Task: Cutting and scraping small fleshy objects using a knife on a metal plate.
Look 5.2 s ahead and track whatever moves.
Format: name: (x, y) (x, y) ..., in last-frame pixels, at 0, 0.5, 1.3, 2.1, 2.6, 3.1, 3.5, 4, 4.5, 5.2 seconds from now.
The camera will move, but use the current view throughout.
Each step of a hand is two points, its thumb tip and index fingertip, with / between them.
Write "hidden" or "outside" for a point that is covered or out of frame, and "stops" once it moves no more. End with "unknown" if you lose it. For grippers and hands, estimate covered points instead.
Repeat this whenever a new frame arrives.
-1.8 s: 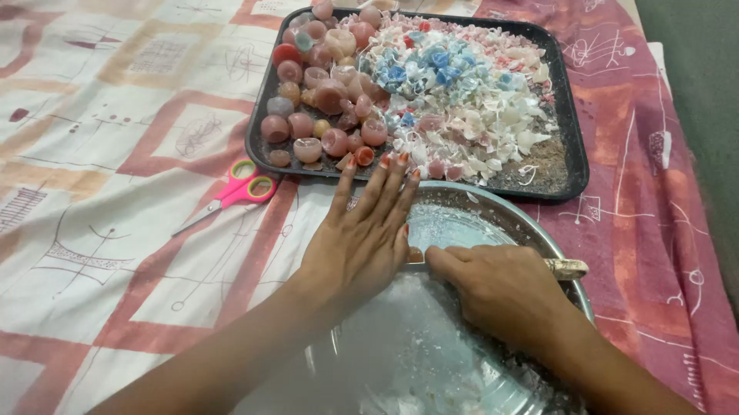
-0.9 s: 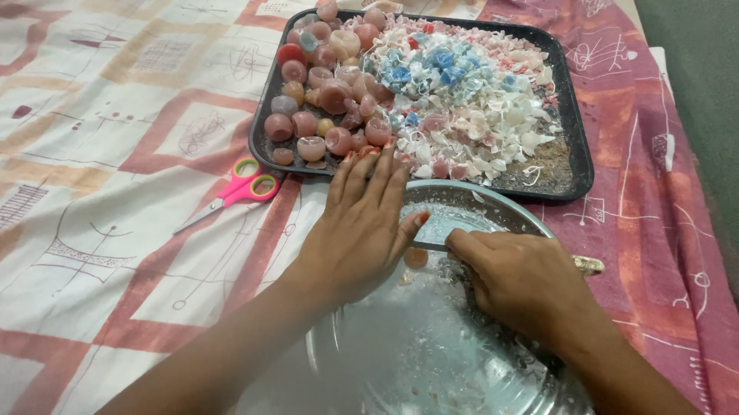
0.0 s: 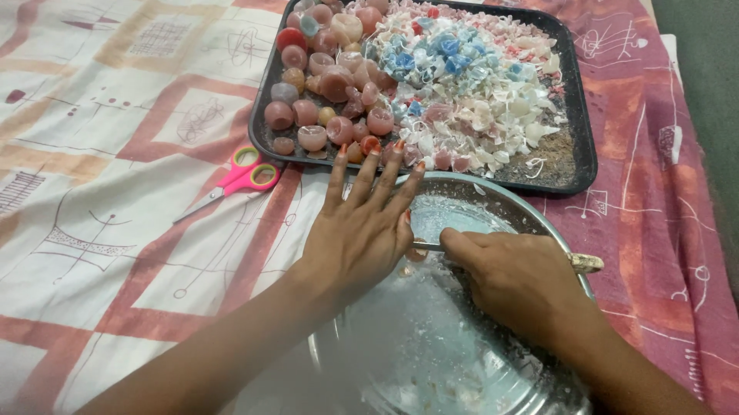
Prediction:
knife with pale handle: (491, 252) (486, 255) (490, 263) (510, 251) (517, 251) (517, 252) (514, 247) (515, 245) (507, 263) (493, 274)
left hand: (401, 218)/(411, 166) (401, 219)/(412, 164) (393, 183)/(405, 168) (396, 215)/(392, 211) (445, 299)/(410, 262) (396, 260)/(378, 247) (383, 245)/(388, 228) (420, 261)/(404, 244) (430, 272)/(415, 258) (433, 278)/(407, 268)
right hand: (470, 262)/(459, 250) (460, 266)/(449, 249) (461, 275)/(475, 266) (461, 280)/(506, 259) (475, 264)/(512, 259) (478, 262)/(505, 259) (479, 258)/(507, 256) (477, 254)/(507, 252) (473, 263)/(489, 257) (458, 275)/(473, 268)

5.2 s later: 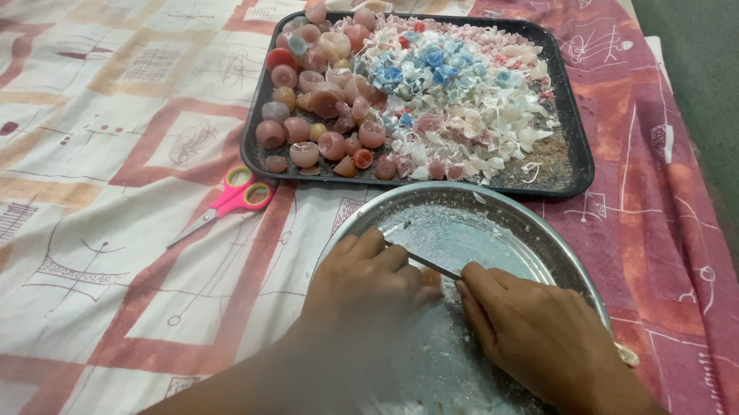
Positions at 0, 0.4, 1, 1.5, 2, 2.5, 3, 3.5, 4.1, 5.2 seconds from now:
knife with pale handle: (497, 294) (505, 297) (508, 307) (504, 306) (504, 315) (512, 296) (506, 311) (502, 308) stops
left hand: (435, 300)/(408, 289) (421, 277)/(401, 275) (433, 323)/(423, 227) (439, 327)/(424, 231) (438, 321)/(422, 238) (426, 298)/(424, 278) (433, 295)/(405, 267) (399, 294)/(413, 225) (401, 297)/(406, 224) (403, 308)/(404, 224)
right hand: (461, 296)/(476, 288) (462, 302)/(475, 290) (466, 306)/(479, 299) (464, 308)/(475, 297) (462, 311)/(467, 292) (477, 286)/(492, 280) (468, 304)/(478, 290) (466, 309)/(474, 297) (464, 309)/(478, 303) (460, 305)/(463, 286)

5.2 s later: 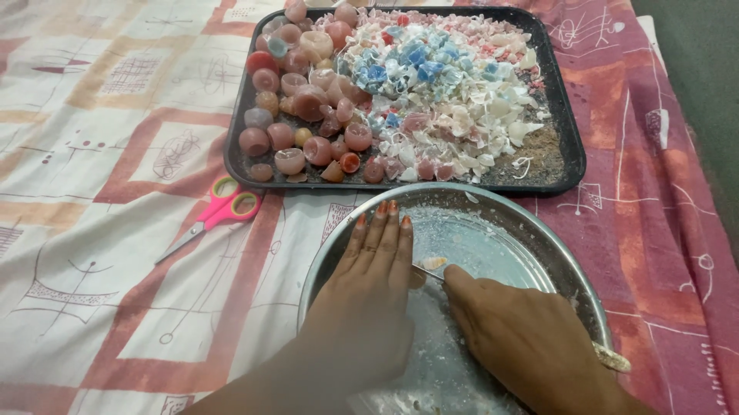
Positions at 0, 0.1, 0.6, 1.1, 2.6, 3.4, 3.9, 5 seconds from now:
knife with pale handle: (494, 304) (496, 302) (495, 297) (495, 290) (496, 311) (491, 310) (489, 308) (497, 283)
left hand: (399, 310)/(397, 224) (399, 309)/(395, 226) (404, 308)/(401, 224) (402, 307)/(410, 278) (431, 343)/(412, 221) (449, 369)/(397, 228) (450, 361)/(394, 225) (420, 301)/(401, 287)
right hand: (457, 304)/(460, 285) (457, 303)/(461, 285) (461, 298)/(463, 282) (457, 283)/(475, 278) (457, 312)/(461, 292) (453, 307)/(458, 288) (461, 305)/(459, 281) (464, 279)/(478, 271)

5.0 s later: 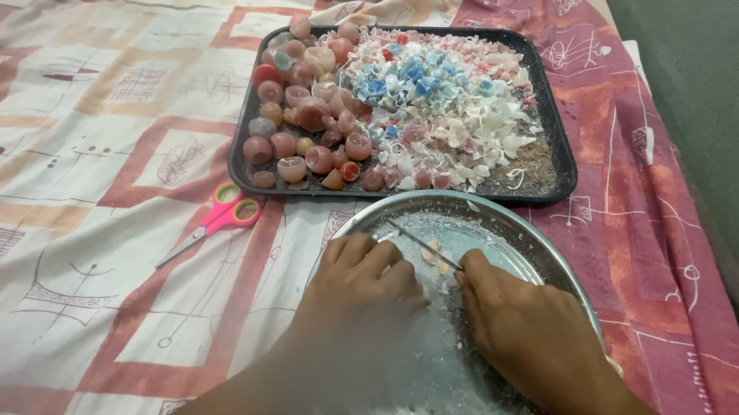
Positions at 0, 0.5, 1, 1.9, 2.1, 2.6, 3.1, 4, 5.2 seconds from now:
knife with pale handle: (494, 288) (497, 321) (498, 320) (526, 289) (532, 292) (528, 292) (502, 305) stops
pale orange-edged slice: (443, 264) (443, 264) (443, 264) (456, 266) (457, 263) (456, 250) stops
left hand: (421, 304)/(403, 291) (420, 311)/(403, 300) (425, 312)/(408, 272) (378, 287)/(376, 243) (381, 297)/(367, 286) (412, 306)/(393, 297) (403, 305)/(407, 294) (405, 316)/(408, 292) (461, 377)/(403, 230)
right hand: (463, 284)/(477, 277) (464, 316)/(474, 309) (465, 319)/(471, 309) (505, 287)/(494, 274) (504, 293)/(499, 273) (489, 287)/(499, 286) (470, 310)/(479, 301) (466, 312)/(473, 302) (468, 309)/(470, 295)

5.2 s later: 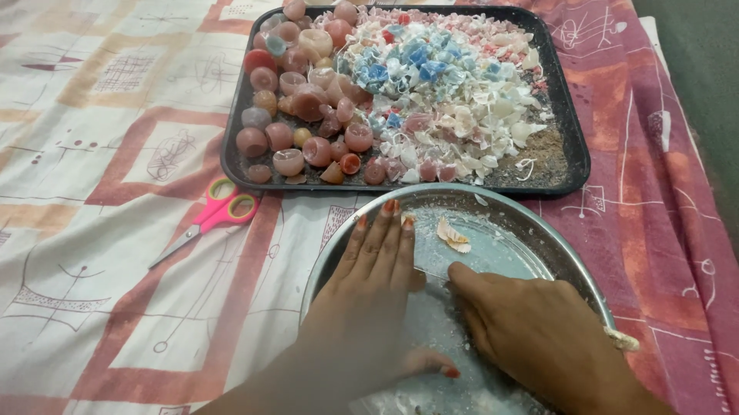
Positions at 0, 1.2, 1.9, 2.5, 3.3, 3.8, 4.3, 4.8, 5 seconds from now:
knife with pale handle: (499, 297) (495, 282) (487, 302) (484, 298) (487, 300) (489, 297) (493, 296) (489, 305) (487, 306)
left hand: (461, 373)/(399, 223) (415, 303)/(401, 291) (401, 307)/(400, 296) (402, 294)/(398, 288) (457, 358)/(389, 218) (414, 295)/(405, 229) (404, 285)/(393, 279) (408, 288)/(390, 279) (408, 291)/(388, 265)
right hand: (467, 302)/(469, 288) (464, 281)/(468, 255) (448, 304)/(452, 288) (446, 298)/(450, 283) (447, 301)/(453, 287) (447, 299)/(459, 290) (460, 299)/(464, 280) (455, 308)/(464, 299) (454, 309)/(462, 301)

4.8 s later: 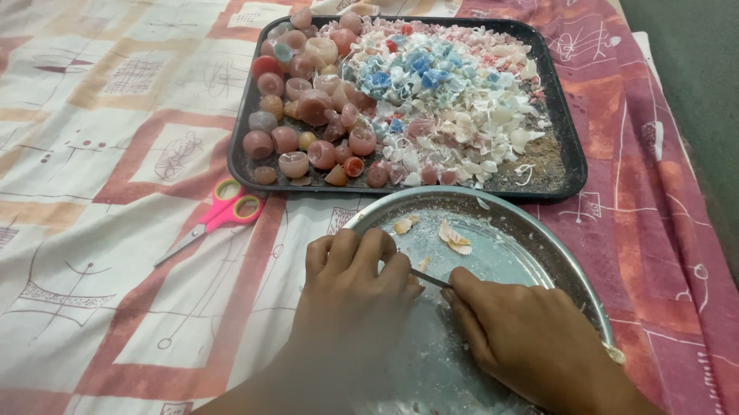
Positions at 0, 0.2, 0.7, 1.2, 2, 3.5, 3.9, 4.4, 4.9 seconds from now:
left hand: (412, 285)/(395, 276) (412, 288)/(393, 262) (439, 319)/(395, 223) (453, 340)/(394, 217) (439, 324)/(403, 213) (444, 355)/(390, 218) (451, 363)/(391, 222) stops
right hand: (458, 306)/(467, 299) (456, 307)/(465, 300) (453, 311)/(459, 296) (448, 312)/(458, 300) (443, 308)/(453, 289) (438, 318)/(454, 299) (447, 310)/(457, 297) (450, 310)/(460, 296) (448, 343)/(461, 299)

